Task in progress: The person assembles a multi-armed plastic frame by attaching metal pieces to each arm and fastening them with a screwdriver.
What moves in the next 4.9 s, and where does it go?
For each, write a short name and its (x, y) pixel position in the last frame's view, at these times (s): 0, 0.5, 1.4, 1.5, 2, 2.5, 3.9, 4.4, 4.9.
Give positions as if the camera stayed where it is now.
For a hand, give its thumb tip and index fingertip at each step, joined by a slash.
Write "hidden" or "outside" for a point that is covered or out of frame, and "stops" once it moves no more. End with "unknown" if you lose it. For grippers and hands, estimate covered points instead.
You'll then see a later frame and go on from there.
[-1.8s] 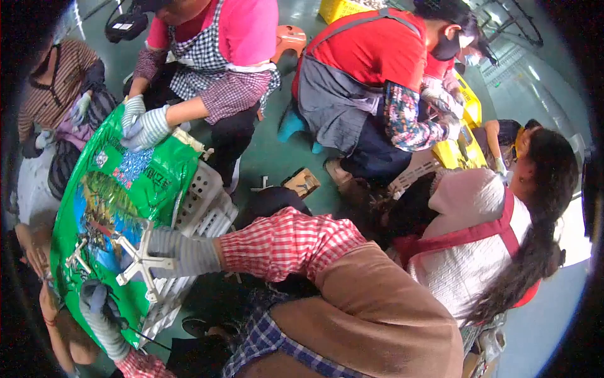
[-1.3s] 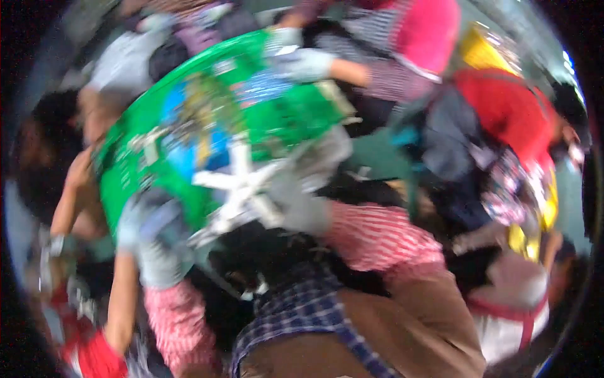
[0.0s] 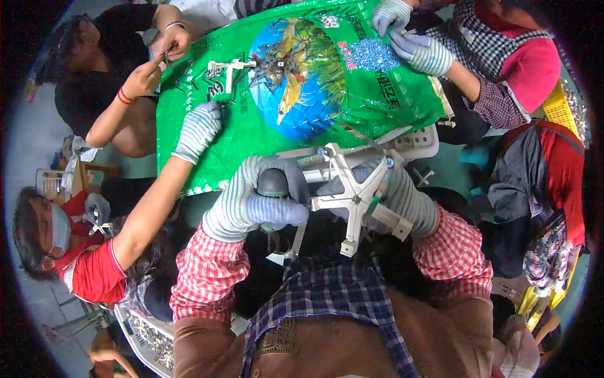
screwdriver with dark green handle: (272, 191) (265, 182) (182, 133) (186, 135) (136, 207) (161, 198) (168, 217) (170, 203) (180, 185)
white five-armed plastic frame with metal strips: (357, 199) (355, 182) (353, 177) (356, 178) (356, 182) (350, 191) (349, 205) (345, 192) (353, 193)
thin forked metal strip piece: (301, 227) (301, 203) (296, 172) (299, 171) (297, 182) (293, 196) (298, 200) (294, 200) (313, 191)
left hand: (301, 213)/(292, 202) (294, 194)/(299, 172) (212, 117)/(218, 125) (227, 123)/(230, 131) (107, 184)/(143, 211) (131, 172)/(162, 207) (153, 217)/(179, 237) (166, 206)/(190, 222) (173, 157)/(194, 181)
right hand: (345, 208)/(336, 179) (340, 192)/(326, 176) (334, 195)/(327, 174) (338, 192)/(332, 174) (343, 193)/(327, 169) (338, 199)/(322, 173) (340, 227)/(322, 201) (330, 219)/(324, 203) (335, 202)/(344, 175)

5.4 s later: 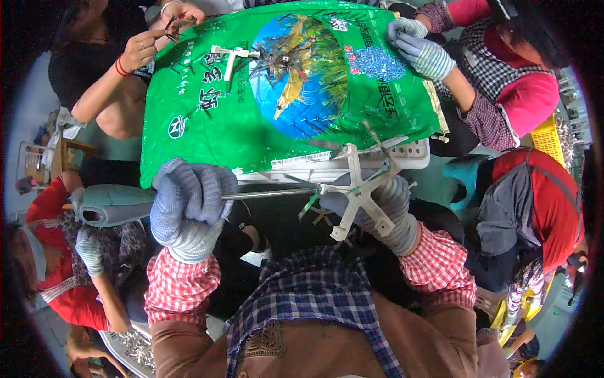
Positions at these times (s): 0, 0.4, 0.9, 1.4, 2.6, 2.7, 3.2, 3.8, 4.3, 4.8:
screwdriver with dark green handle: (165, 201) (177, 214) (174, 222) (159, 139) (204, 85) (203, 83) (260, 128) (276, 149) (283, 156) (283, 162)
white five-armed plastic frame with metal strips: (358, 192) (358, 196) (344, 201) (373, 174) (348, 127) (367, 137) (369, 180) (361, 178) (357, 188) (354, 199)
thin forked metal strip piece: (310, 196) (313, 195) (303, 224) hidden hidden hidden hidden hidden hidden hidden
left hand: (155, 183)/(189, 210) (167, 209)/(199, 226) (177, 248)/(193, 236) (172, 108)/(191, 121) (227, 103)/(237, 93) (231, 108)/(240, 93) (298, 153)/(302, 143) (310, 173)/(311, 163) (316, 173)/(314, 164) (317, 191)/(308, 180)
right hand: (334, 207)/(345, 178) (335, 209)/(345, 174) (326, 227)/(329, 207) (346, 198)/(343, 183) (343, 150)/(343, 137) (357, 157)/(354, 137) (343, 174)/(335, 151) (341, 175)/(346, 145) (343, 172)/(346, 147) (342, 192)/(344, 168)

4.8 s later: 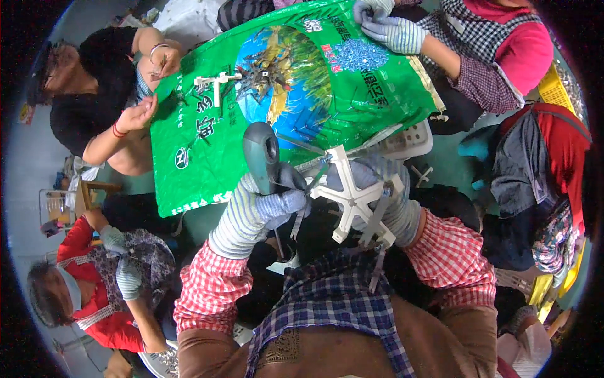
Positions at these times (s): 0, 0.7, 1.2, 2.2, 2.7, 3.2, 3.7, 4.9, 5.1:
screwdriver with dark green handle: (267, 177) (256, 172) (157, 179) (135, 221) (140, 222) (148, 221) (145, 248) (160, 213) (161, 214)
white five-armed plastic frame with metal strips: (352, 199) (335, 180) (355, 191) (346, 211) (347, 209) (341, 211) (339, 226) (344, 196) (343, 200)
thin forked metal strip piece: (302, 210) (279, 219) (292, 193) (291, 221) (293, 221) (291, 219) (287, 241) hidden hidden
left hand: (303, 200)/(295, 189) (289, 203)/(287, 191) (143, 163)/(169, 170) (84, 214)/(121, 237) (89, 214)/(127, 238) (94, 221)/(142, 235) (121, 241)/(147, 252) (115, 192)/(146, 223) (121, 189)/(150, 217)
right hand: (340, 193)/(336, 170) (331, 202)/(323, 184) (342, 203)/(323, 187) (330, 234)/(319, 227) (335, 231)/(320, 213) (325, 241)/(310, 226) (335, 253)/(314, 241) (333, 223)/(316, 189) (323, 209)/(313, 183)

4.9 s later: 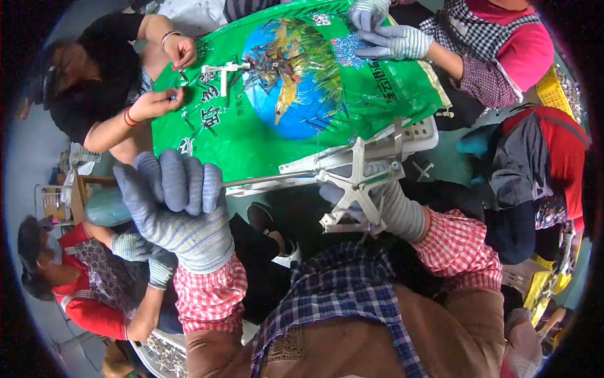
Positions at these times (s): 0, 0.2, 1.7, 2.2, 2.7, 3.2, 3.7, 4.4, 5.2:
screwdriver with dark green handle: (170, 194) (171, 195) (147, 176) (301, 104) (292, 104) (251, 155) (260, 158) (275, 159) (268, 176)
white five-armed plastic frame with metal strips: (355, 187) (353, 191) (359, 187) (387, 166) (382, 154) (375, 170) (368, 170) (366, 186) (335, 197)
thin forked metal strip piece: hidden hidden hidden hidden hidden (298, 191) (310, 197) (318, 199) hidden
left hand: (120, 168)/(153, 204) (127, 165)/(158, 197) (112, 142)/(137, 171) (306, 117)/(288, 108) (293, 119)/(284, 117) (295, 168)/(295, 157) (308, 175)/(304, 164) (317, 179)/(311, 166) (304, 215)/(291, 198)
right hand: (345, 213)/(326, 180) (333, 200)/(323, 174) (348, 209)/(332, 191) (362, 195)/(352, 170) (362, 171)/(360, 152) (361, 170)/(351, 148) (379, 143)/(351, 127) (353, 173)/(343, 170) (329, 210)/(326, 184)

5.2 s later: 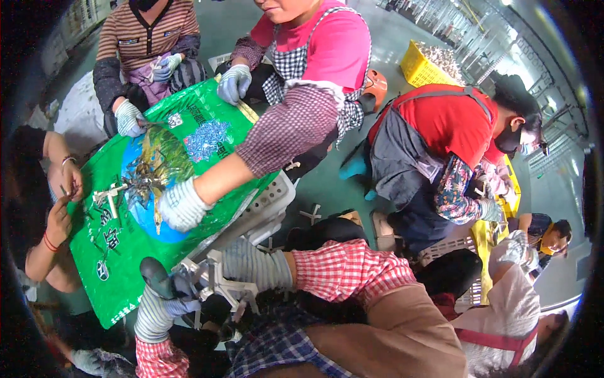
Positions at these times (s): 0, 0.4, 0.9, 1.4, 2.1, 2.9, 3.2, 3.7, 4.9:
screwdriver with dark green handle: (162, 283) (154, 274) (170, 288) (136, 273) (82, 328) (89, 314) (91, 311) (98, 326) (96, 324)
white five-armed plastic frame with metal strips: (219, 282) (210, 266) (209, 265) (223, 270) (231, 273) (233, 278) (235, 278) (233, 285) (230, 282)
thin forked metal strip piece: hidden hidden hidden hidden (195, 293) (201, 297) (204, 296) (206, 305) (196, 296)
left hand: (200, 304)/(185, 295) (186, 279)/(178, 277) (194, 294)/(185, 290) (153, 275)/(149, 278) (50, 326)/(82, 341) (61, 310)/(91, 324) (65, 300)/(95, 319) (77, 338)/(114, 345) (70, 333)/(102, 333)
right hand: (219, 293)/(207, 274) (214, 282)/(206, 264) (215, 285)/(207, 269) (219, 299)/(193, 282) (226, 293)/(211, 285) (234, 289)/(215, 283) (236, 291)/(220, 282) (237, 302)/(223, 290) (235, 298)/(214, 289)

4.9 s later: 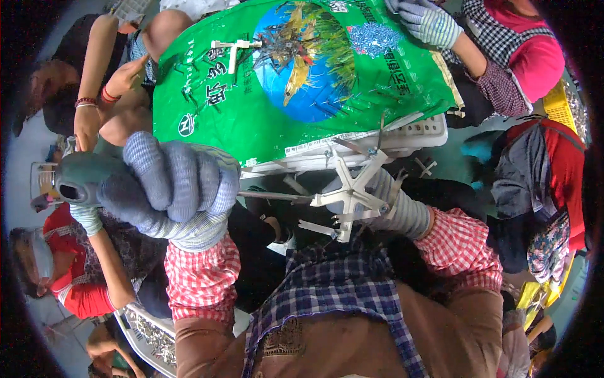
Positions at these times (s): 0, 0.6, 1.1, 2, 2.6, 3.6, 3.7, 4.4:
screwdriver with dark green handle: (156, 186) (100, 235) (322, 215) (144, 336) (226, 146) (230, 178) (233, 181) (258, 88)
white five-armed plastic frame with metal strips: (350, 191) (366, 151) (379, 162) hidden hidden hidden hidden hidden
bare white five-armed plastic frame: hidden hidden hidden (367, 178) (367, 178) (319, 183) (320, 188) (378, 108)
left hand: (93, 197)/(159, 203) (87, 238)/(124, 230) (354, 232)/(347, 214) (132, 328)/(142, 309) (257, 142)/(268, 141) (255, 179)/(270, 169) (261, 189)/(276, 177) (281, 94)/(277, 102)
right hand: (346, 211)/(326, 190) (338, 182)/(321, 158) (354, 197)/(337, 171) (342, 198)/(342, 188) (350, 190)/(354, 175) (344, 170)/(328, 167) (349, 164)/(332, 162) (366, 118)/(351, 90)

